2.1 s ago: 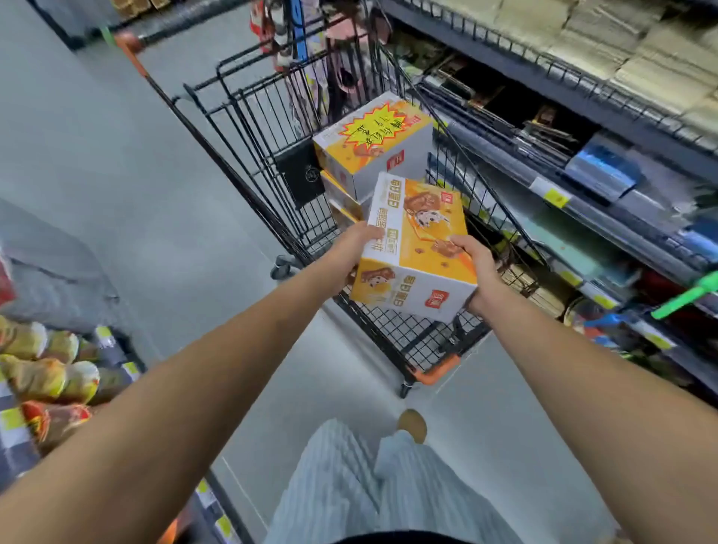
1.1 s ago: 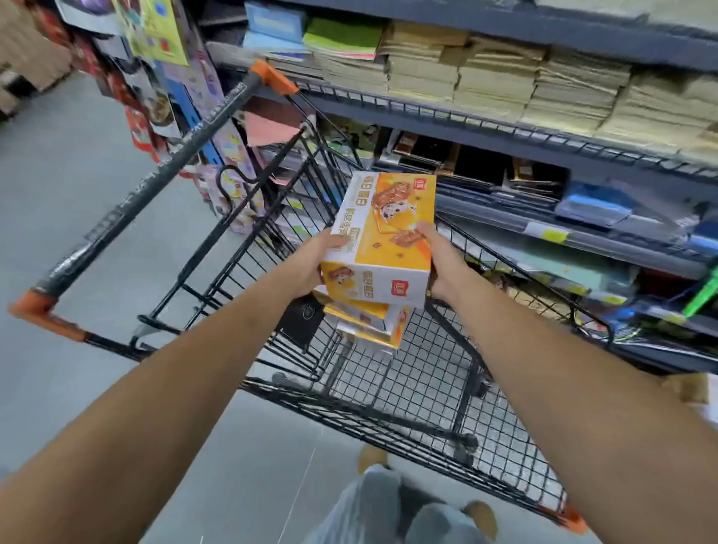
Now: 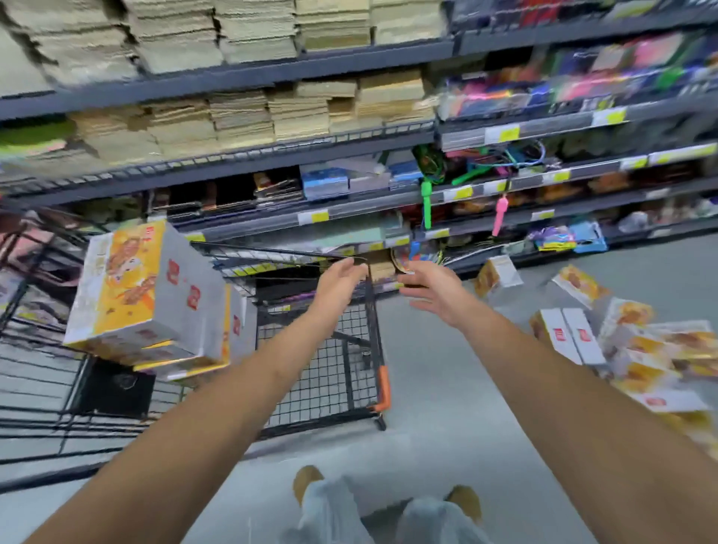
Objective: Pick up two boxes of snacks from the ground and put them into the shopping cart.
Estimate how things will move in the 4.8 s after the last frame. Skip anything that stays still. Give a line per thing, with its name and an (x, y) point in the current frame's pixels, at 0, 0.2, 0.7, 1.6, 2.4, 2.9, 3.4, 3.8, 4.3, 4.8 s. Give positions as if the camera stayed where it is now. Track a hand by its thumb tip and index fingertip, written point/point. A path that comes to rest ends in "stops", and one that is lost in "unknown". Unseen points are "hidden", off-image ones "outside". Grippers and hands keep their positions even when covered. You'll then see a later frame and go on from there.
yellow and white snack box: (497, 276) (497, 276) (497, 276) (497, 276) (497, 276) (498, 276) (507, 278) (540, 266) (554, 275) (534, 285)
left hand: (365, 267)/(355, 260) (475, 274)/(472, 273) (644, 277)/(634, 279) (594, 196)/(585, 204) (557, 242)/(537, 242) (519, 270)/(489, 274) (523, 269)/(497, 269) (556, 252)/(530, 260) (542, 257)/(540, 268) (516, 272)/(522, 280)
right hand: (408, 264)/(401, 267) (514, 272)/(507, 273) (691, 276)/(678, 280) (618, 204)/(611, 207) (571, 260)/(565, 258) (522, 282)/(513, 289) (522, 286)/(511, 289) (558, 261)/(537, 277) (569, 274)/(557, 276) (554, 282)/(539, 282)

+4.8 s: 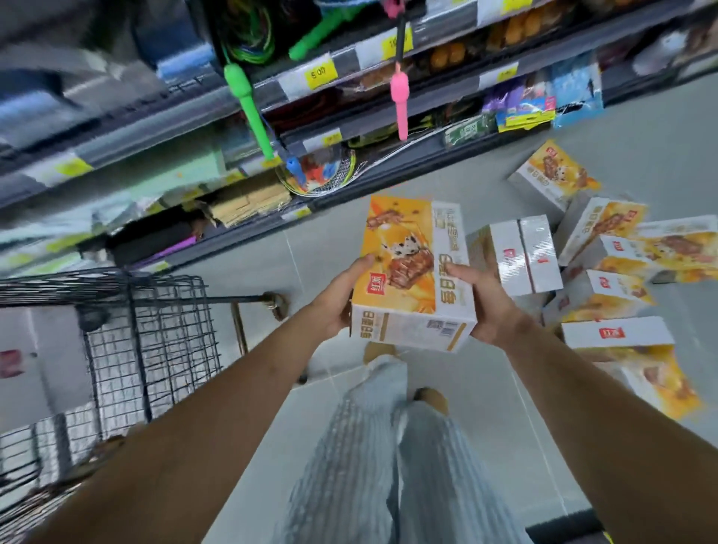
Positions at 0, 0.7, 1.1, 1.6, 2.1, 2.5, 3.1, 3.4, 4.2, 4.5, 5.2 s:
yellow and white snack box: (413, 271) (379, 463) outside outside outside (50, 370) (82, 356) (88, 361) (88, 361) (88, 361) hidden
left hand: (376, 258)/(388, 272) (318, 514)/(347, 530) outside outside outside outside (1, 411)/(17, 409) outside (185, 486)/(216, 465) (421, 533)/(422, 498) outside
right hand: (442, 269)/(424, 263) (426, 475)/(407, 482) outside outside outside (10, 390)/(40, 396) (51, 393)/(92, 382) (43, 399)/(41, 407) (260, 501)/(250, 498) outside/(473, 543) outside

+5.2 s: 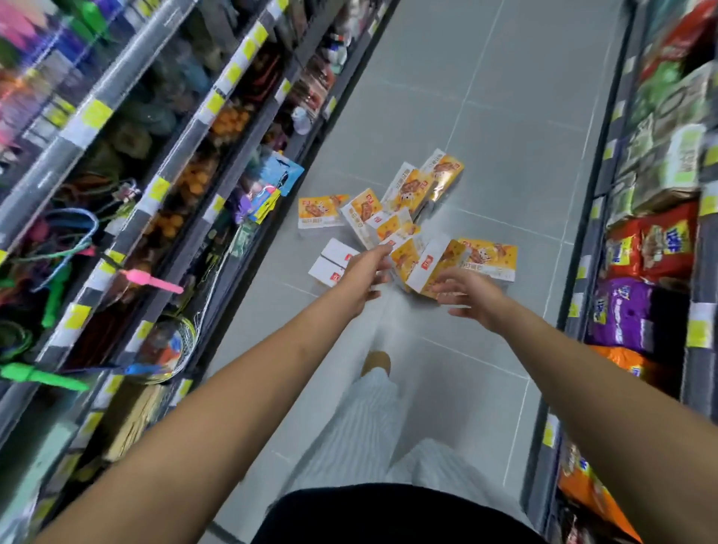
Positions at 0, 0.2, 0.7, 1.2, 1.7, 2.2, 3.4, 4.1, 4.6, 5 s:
yellow and white snack box: (432, 265) (432, 265) (432, 265) (432, 265) (443, 261) (446, 265) (356, 242) outside outside outside
left hand: (391, 246)/(393, 258) (426, 219)/(422, 228) (471, 209)/(442, 211) (459, 237)/(437, 235) (443, 262)/(424, 256) (452, 260)/(425, 256) (339, 251)/(328, 259) outside outside outside
right hand: (443, 271)/(436, 276) (466, 248)/(459, 252) (495, 224)/(493, 225) (472, 248)/(472, 251) (446, 276)/(448, 282) (450, 284)/(449, 283) (384, 227)/(377, 240) outside outside outside

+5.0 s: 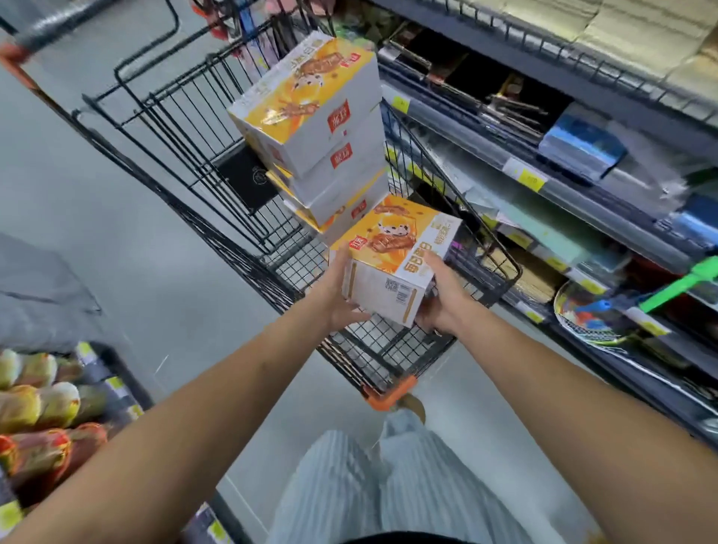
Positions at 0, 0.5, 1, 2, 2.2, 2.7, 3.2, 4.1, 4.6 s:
yellow and white snack box: (395, 256) (378, 237) stops
left hand: (352, 243)/(364, 267) (357, 240)/(356, 248) (344, 248)/(343, 246) (545, 395)/(553, 402) outside outside outside outside outside
right hand: (422, 253)/(406, 272) (392, 241)/(382, 256) (377, 249)/(385, 250) (582, 430)/(572, 418) outside outside outside outside outside

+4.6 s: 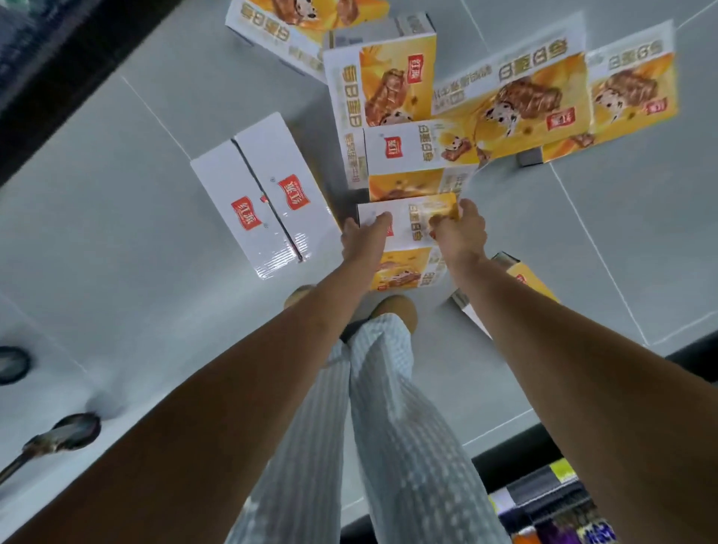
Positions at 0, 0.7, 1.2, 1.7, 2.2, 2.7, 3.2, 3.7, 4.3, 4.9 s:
yellow and white snack box: (407, 236) (410, 298) (401, 312) (356, 402) outside hidden hidden hidden outside hidden
left hand: (397, 209)/(365, 217) (392, 266)/(398, 297) (377, 302)/(375, 324) (286, 427)/(300, 450) unknown
right hand: (433, 219)/(446, 207) (447, 267)/(452, 279) (446, 295)/(444, 303) (407, 455)/(400, 476) outside unknown

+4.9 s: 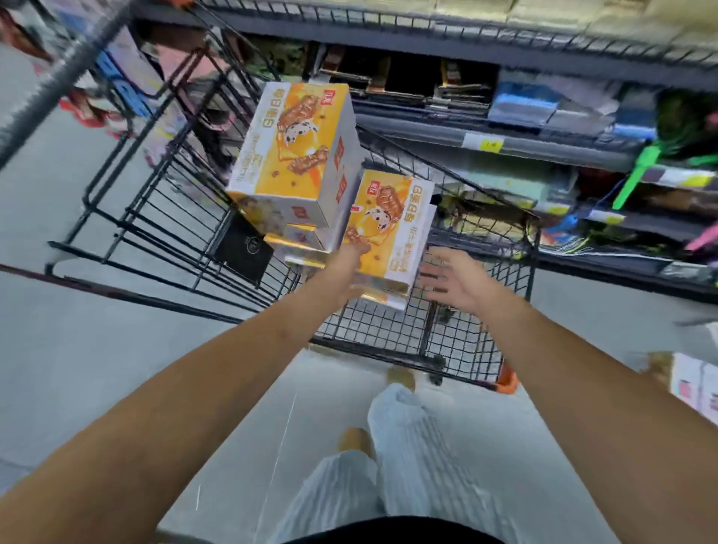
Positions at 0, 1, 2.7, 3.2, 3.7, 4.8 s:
yellow and white snack box: (387, 230) (582, 338) hidden hidden hidden hidden
left hand: (374, 248)/(367, 253) outside outside unknown
right hand: (423, 252)/(416, 260) outside outside outside outside outside

